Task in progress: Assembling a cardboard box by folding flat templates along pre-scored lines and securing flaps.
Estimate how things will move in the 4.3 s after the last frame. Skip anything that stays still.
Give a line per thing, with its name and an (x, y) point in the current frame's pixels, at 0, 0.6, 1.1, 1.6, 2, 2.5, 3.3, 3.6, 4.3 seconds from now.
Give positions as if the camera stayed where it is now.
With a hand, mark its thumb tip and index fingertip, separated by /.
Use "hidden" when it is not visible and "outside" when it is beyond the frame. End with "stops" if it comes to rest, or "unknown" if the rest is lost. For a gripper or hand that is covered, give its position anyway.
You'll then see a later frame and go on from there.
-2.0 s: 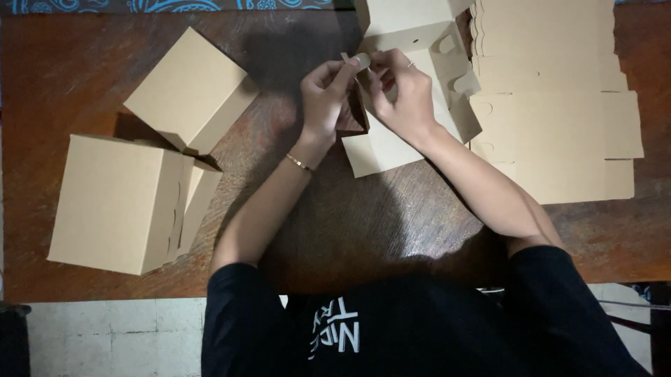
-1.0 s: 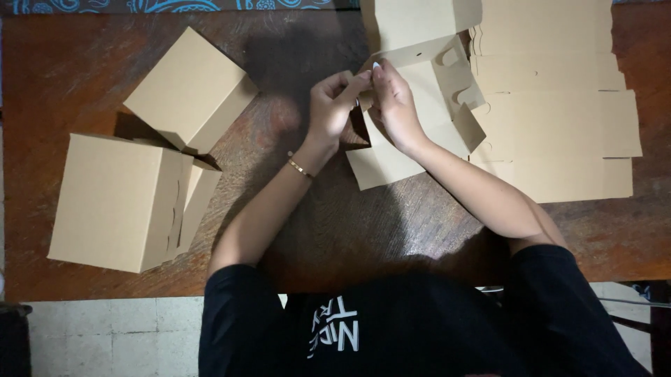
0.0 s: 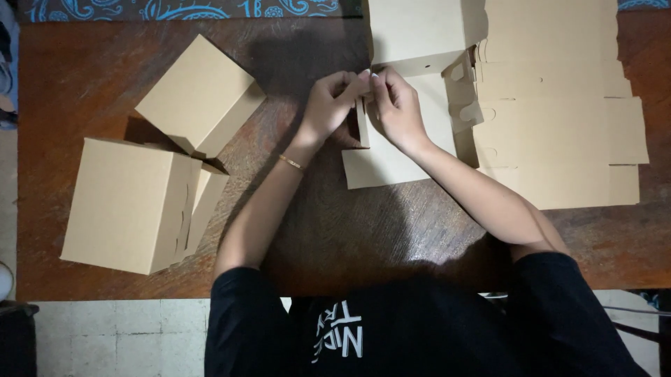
brown cardboard box with scalloped lid: (421, 94) (416, 89) (375, 87) (360, 71) (364, 63) (351, 49) (350, 45) (349, 44) (345, 49)
left hand: (367, 78)/(354, 98) (367, 79)/(352, 100) (334, 59)/(330, 82) (430, 167)/(401, 145) (403, 128)/(392, 123) (384, 85)/(378, 69) (385, 84)/(370, 83) (386, 88)/(372, 83) (389, 99)/(379, 87)
right hand: (376, 76)/(376, 97) (375, 81)/(374, 88) (390, 64)/(387, 71) (411, 89)/(425, 101) (426, 55)/(428, 67) (405, 59)/(411, 68) (392, 78)/(398, 89) (392, 78)/(400, 89) (390, 80)/(406, 85)

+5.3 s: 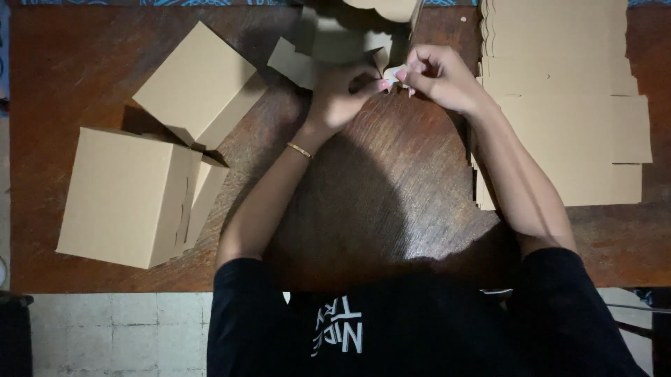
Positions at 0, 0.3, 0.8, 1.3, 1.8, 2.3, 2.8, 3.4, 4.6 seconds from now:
brown cardboard box with scalloped lid: (351, 37) (351, 35) (351, 38) (351, 42) (355, 44) (353, 44) (348, 49) (329, 58) (386, 46)
left hand: (387, 85)/(383, 85) (389, 84)/(379, 76) (390, 77)/(387, 65) (392, 76)/(395, 57) (396, 83)/(391, 49) (397, 84)/(389, 50) (381, 84)/(382, 72) (385, 93)/(375, 92) (360, 76)/(366, 55)
right hand: (396, 73)/(413, 81) (395, 74)/(409, 83) (396, 69)/(410, 76) (398, 65)/(412, 75) (397, 60)/(418, 67) (403, 50)/(407, 73) (401, 59)/(404, 72) (391, 69)/(400, 84) (443, 53)/(467, 76)

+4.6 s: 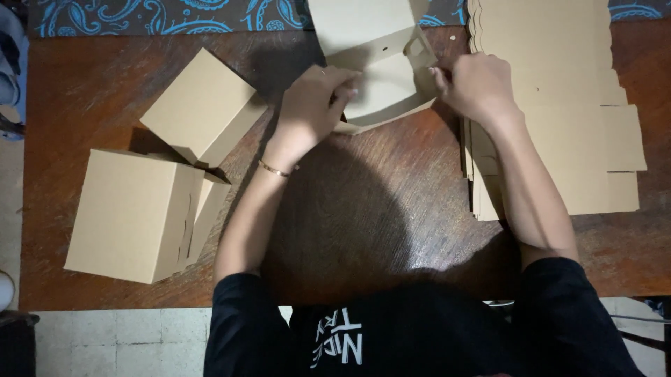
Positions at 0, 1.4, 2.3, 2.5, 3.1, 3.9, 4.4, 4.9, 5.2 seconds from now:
brown cardboard box with scalloped lid: (377, 65) (371, 59) (422, 60) (428, 52) (430, 41) (423, 35) (425, 44) (427, 43) (431, 66)
left hand: (353, 94)/(358, 75) (323, 67)/(308, 93) (362, 98)/(356, 104) (359, 95)/(355, 102) (368, 102)/(362, 98) (367, 93)/(358, 100) (371, 94)/(365, 99) (384, 100)/(368, 98) (369, 93)/(354, 104)
right hand: (434, 70)/(457, 90) (361, 127)/(359, 135) (381, 95)/(379, 84) (374, 94)/(380, 98) (373, 80)/(379, 105) (382, 88)/(379, 89) (378, 107)/(383, 113) (386, 96)/(391, 100) (385, 92)/(387, 95)

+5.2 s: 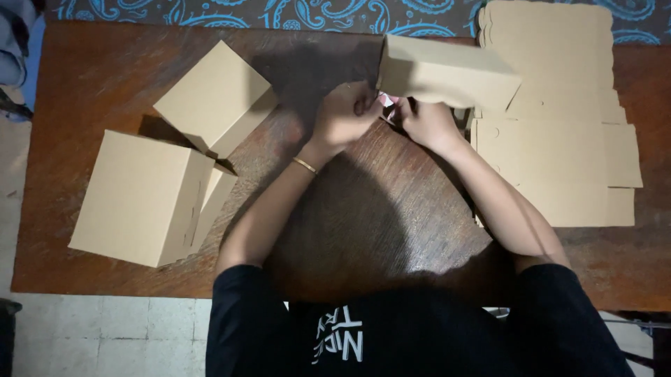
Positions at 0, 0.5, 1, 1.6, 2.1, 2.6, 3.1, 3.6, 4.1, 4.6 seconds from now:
brown cardboard box with scalloped lid: (442, 75) (408, 53) (410, 66) (408, 78) (402, 71) (399, 85) (403, 89) (403, 76) (395, 81) (381, 75)
left hand: (382, 97)/(366, 107) (369, 99)/(355, 109) (354, 73)/(342, 76) (359, 78)/(346, 45) (343, 62)/(337, 28) (329, 82)/(352, 57) (357, 109)/(356, 62) (351, 75)/(348, 47) (334, 81)/(343, 62) (325, 73)/(319, 62)
right hand: (396, 97)/(398, 100) (385, 114)/(385, 106) (490, 22)/(502, 41) (459, 42)/(463, 62) (461, 57)/(455, 54) (429, 80)/(433, 46) (455, 111)/(439, 45) (428, 70)/(436, 45) (452, 51)/(464, 39) (445, 80)/(425, 46)

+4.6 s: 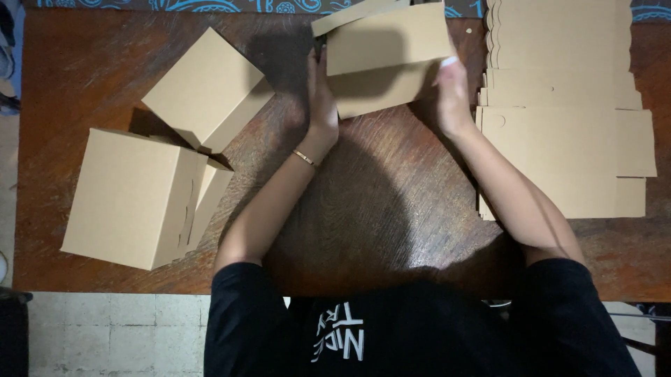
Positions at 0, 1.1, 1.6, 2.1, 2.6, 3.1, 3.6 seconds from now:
brown cardboard box with scalloped lid: (383, 58) (373, 58) (376, 53) (378, 56) (385, 59) (394, 59) (399, 57)
left hand: (323, 56)/(316, 44) (309, 58)/(323, 41) (315, 56)/(304, 35) (322, 60)/(310, 35) (332, 59)/(327, 30) (349, 61)/(335, 24) (392, 93)/(349, 36)
right hand: (451, 63)/(430, 25) (430, 72)/(409, 26) (410, 77)/(442, 12) (418, 72)/(434, 12) (432, 45)/(430, 20) (450, 34)/(438, 13) (432, 50)/(453, 10)

